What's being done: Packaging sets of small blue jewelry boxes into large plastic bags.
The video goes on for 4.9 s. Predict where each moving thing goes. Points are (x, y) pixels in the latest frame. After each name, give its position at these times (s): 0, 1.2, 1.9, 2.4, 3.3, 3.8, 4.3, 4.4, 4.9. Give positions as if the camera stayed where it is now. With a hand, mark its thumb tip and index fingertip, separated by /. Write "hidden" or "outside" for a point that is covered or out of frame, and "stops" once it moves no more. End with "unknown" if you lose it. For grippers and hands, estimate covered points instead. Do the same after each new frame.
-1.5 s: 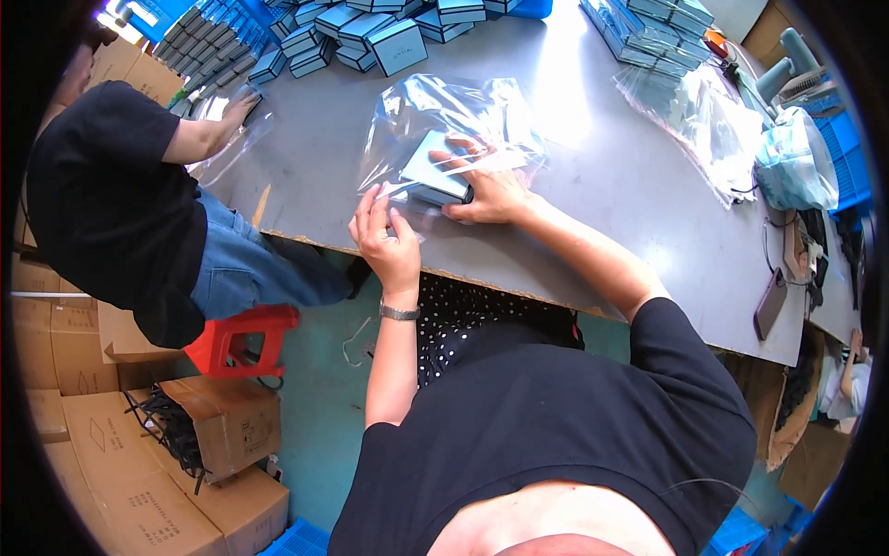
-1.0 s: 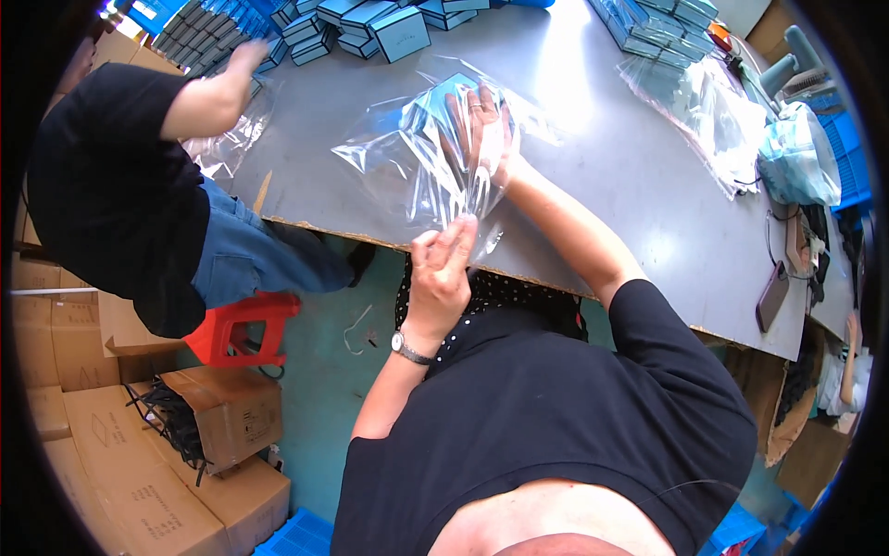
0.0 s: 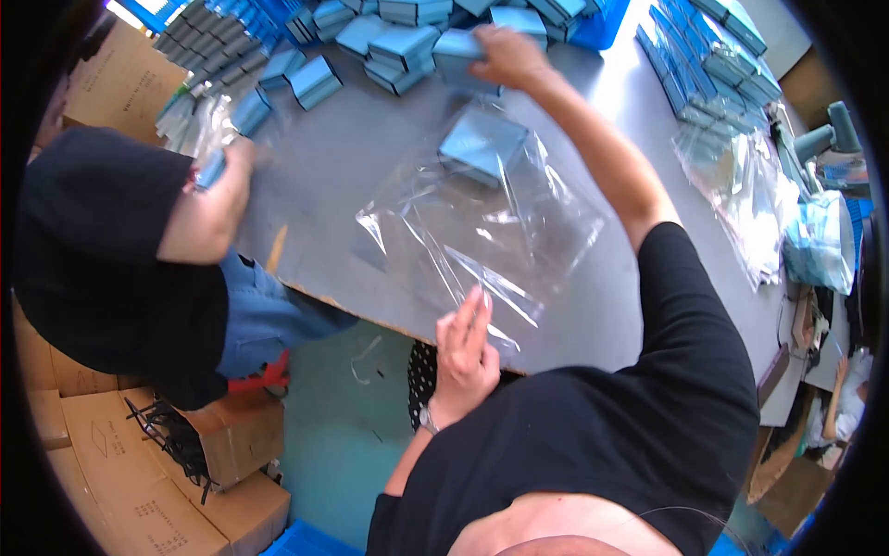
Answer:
clear plastic bag: (479, 222) (489, 220) (490, 218) (490, 236) (497, 242) (458, 232) (423, 238) (414, 244) (393, 258)
small blue jewelry box: (463, 57) (347, 237) stops
small blue jewelry box: (521, 24) (512, 30) (541, 54) (650, 217) (586, 304) (420, 270) (431, 238) stops
left hand: (479, 342)/(490, 294) (512, 344)/(520, 310) (510, 342)/(518, 308) (504, 340)/(515, 297) (492, 347)/(507, 290) (488, 334)/(492, 283) (469, 337)/(465, 287) (470, 336)/(465, 284) (444, 350)/(434, 306)
right hand: (480, 66)/(481, 35) (496, 48)/(504, 19) (526, 71)/(520, 31) (635, 245)/(646, 231) (608, 330)/(583, 257) (449, 293)/(424, 234) (463, 298)/(445, 280) (462, 302)/(446, 292) (407, 323)/(412, 299)

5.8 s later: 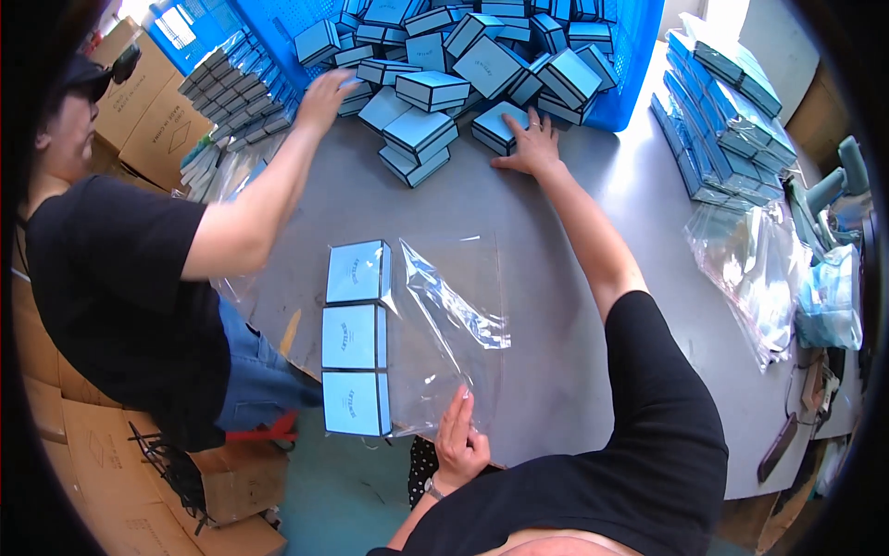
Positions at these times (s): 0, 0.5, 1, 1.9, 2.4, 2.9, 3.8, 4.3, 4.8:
clear plastic bag: (414, 334) (449, 348) (503, 346) (513, 327) (514, 323) (513, 333) (503, 323) (498, 307) (507, 308)
small blue jewelry box: (500, 128) (614, 259) (633, 356) (572, 283) (564, 284) stops
small blue jewelry box: (569, 78) (569, 78) (569, 78) (569, 78) (575, 73) (595, 384) (526, 331) stops
left hand: (467, 433)/(466, 394) (496, 435)/(519, 395) (459, 425)/(481, 389) (495, 438)/(505, 402) (493, 439)/(488, 409) (503, 435)/(518, 401) (521, 446)/(538, 433) (510, 426)/(526, 398) (512, 432)/(517, 411)
right hand: (494, 158)/(502, 115) (651, 220)/(631, 238) (622, 383)/(645, 326) (555, 354)/(542, 337) (552, 98)/(547, 59) (618, 348)/(605, 318) (446, 168)/(421, 135) (484, 156)/(451, 130) (452, 150)/(437, 119)

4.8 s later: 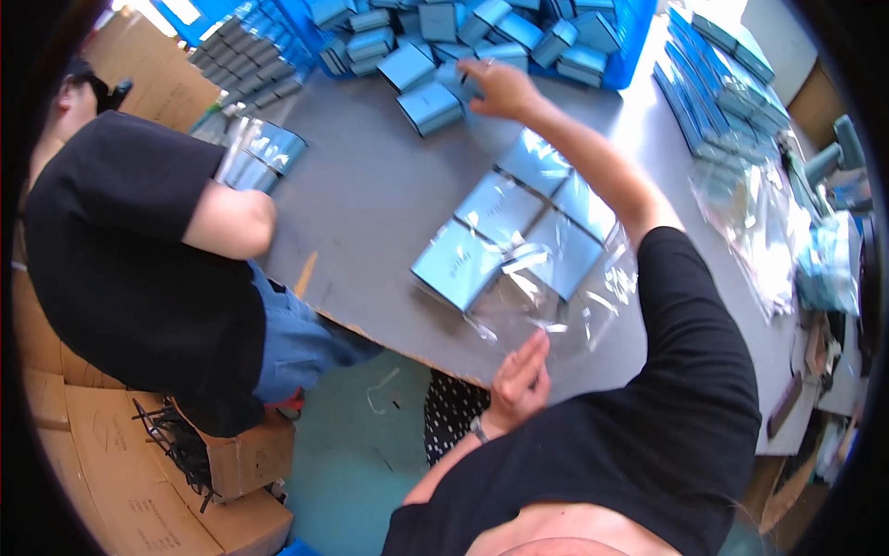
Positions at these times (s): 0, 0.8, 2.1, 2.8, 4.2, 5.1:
clear plastic bag: (531, 236) (532, 266) (522, 257) (526, 255) (526, 269) (499, 279)
small blue jewelry box: (535, 163) (535, 163) (535, 163) (536, 164) (587, 228) (570, 226)
small blue jewelry box: (499, 210) (499, 210) (499, 210) (472, 197) (513, 236) (490, 244)
small blue jewelry box: (457, 264) (457, 264) (457, 264) (429, 245) (453, 272) (422, 268)
small blue jewelry box: (588, 203) (588, 203) (588, 203) (602, 219) (634, 302) (603, 302)
small blue jewelry box: (560, 254) (560, 254) (560, 254) (528, 256) (539, 291) (512, 318)
small blue jewelry box: (458, 81) (573, 321) (499, 313) (470, 304) (453, 314) (426, 331)
left hand: (537, 363)/(544, 337) (540, 379)/(557, 338) (518, 284)/(486, 233) (564, 240)/(560, 177) (396, 353)/(400, 356) (400, 343)/(397, 332)
right hand: (473, 99)/(459, 70) (587, 303)/(596, 272) (591, 329)/(593, 325) (597, 307)/(597, 297) (648, 242)/(649, 236) (616, 307)/(612, 264)

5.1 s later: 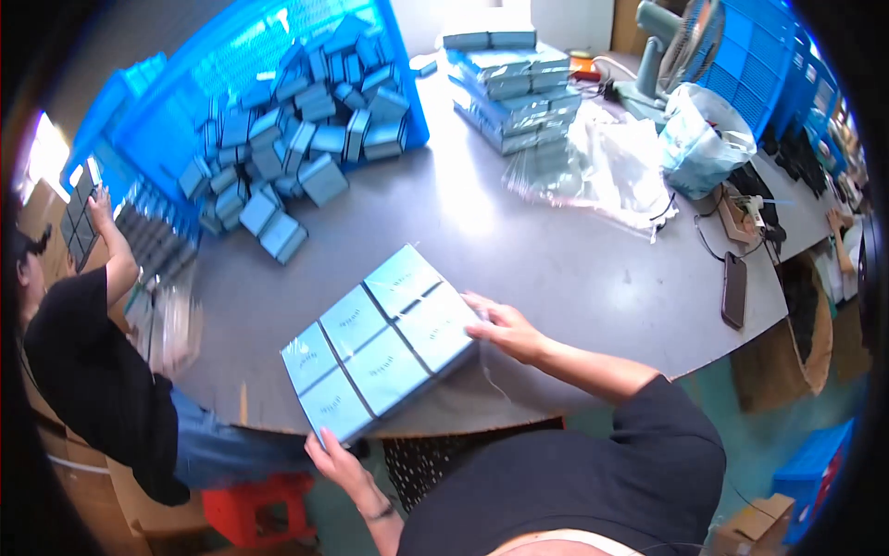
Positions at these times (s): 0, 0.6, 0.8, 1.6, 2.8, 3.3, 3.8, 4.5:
clear plastic bag: (375, 345) outside (521, 12) (531, 36) hidden hidden hidden hidden
stack of bagged blue boxes: (510, 90) (510, 90) (510, 90) (536, 89) (532, 88) (531, 87) (521, 85) (521, 85)
left hand: (327, 422)/(326, 415) (442, 270)/(435, 253) (417, 155)/(413, 150) (492, 19)/(479, 33) (528, 119)/(494, 96) (512, 151)/(494, 131) (503, 204)/(486, 182) (477, 270)/(477, 265)
right hand: (477, 324)/(469, 291) (576, 14)/(604, 20) (507, 23)/(547, 29) (568, 17)/(583, 14) (558, 113)/(579, 85) (548, 131)/(572, 112) (585, 198)/(583, 211) (588, 210)/(591, 200)

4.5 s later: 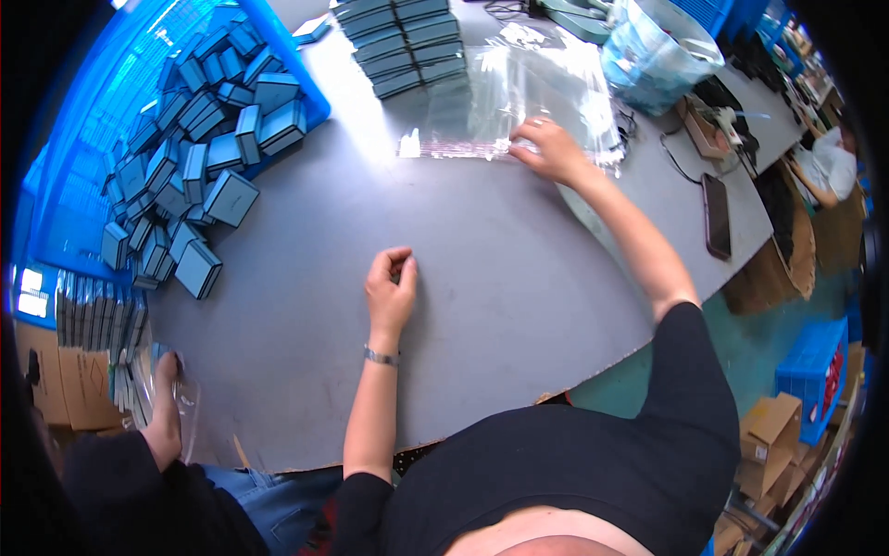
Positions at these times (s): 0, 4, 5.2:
clear plastic bag: (500, 104) (565, 253) (565, 253)
large blue plastic crate: (160, 125) (192, 172) (183, 76)
small blue jewelry box: hidden (312, 308) (314, 280)
left hand: (404, 259)/(403, 253) (254, 308)/(245, 309) (458, 354)/(422, 318)
right hand: (515, 152)/(515, 139) (140, 39)/(143, 15) (358, 301)/(298, 272)

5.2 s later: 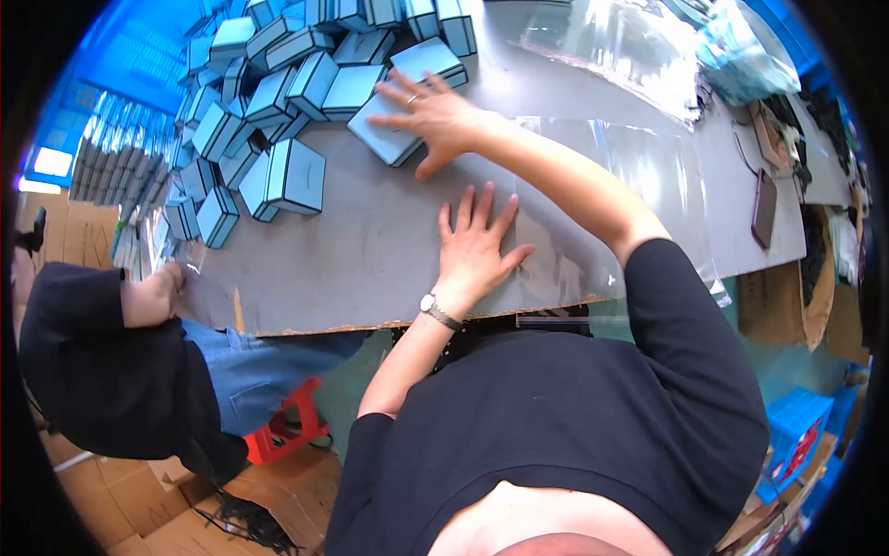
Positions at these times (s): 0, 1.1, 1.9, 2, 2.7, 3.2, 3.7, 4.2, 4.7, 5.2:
clear plastic bag: (611, 215) (458, 208) (477, 194) (469, 199) (471, 168) (482, 188) (477, 194) (470, 191) (477, 200) (481, 192)
small blue jewelry box: (389, 125) (604, 93) (604, 93) (604, 93) (604, 93) (604, 93) (604, 93) (590, 89) (588, 89) (531, 231)
left hand: (512, 238)/(488, 191) (463, 204)/(445, 181) (490, 245)/(482, 242) (499, 256)/(492, 247) (495, 269)/(479, 211) (480, 274)/(471, 233) (436, 225)/(426, 209) (442, 252)/(455, 245) (453, 258)/(471, 229) (446, 233)/(482, 188)
right hand: (423, 162)/(373, 115) (521, 234)/(510, 214) (556, 192)/(556, 154) (530, 246)/(522, 210) (493, 255)/(488, 214) (520, 269)/(504, 258) (523, 283)/(513, 276) (572, 134)/(585, 91) (585, 125)/(592, 88) (528, 271)/(535, 204)

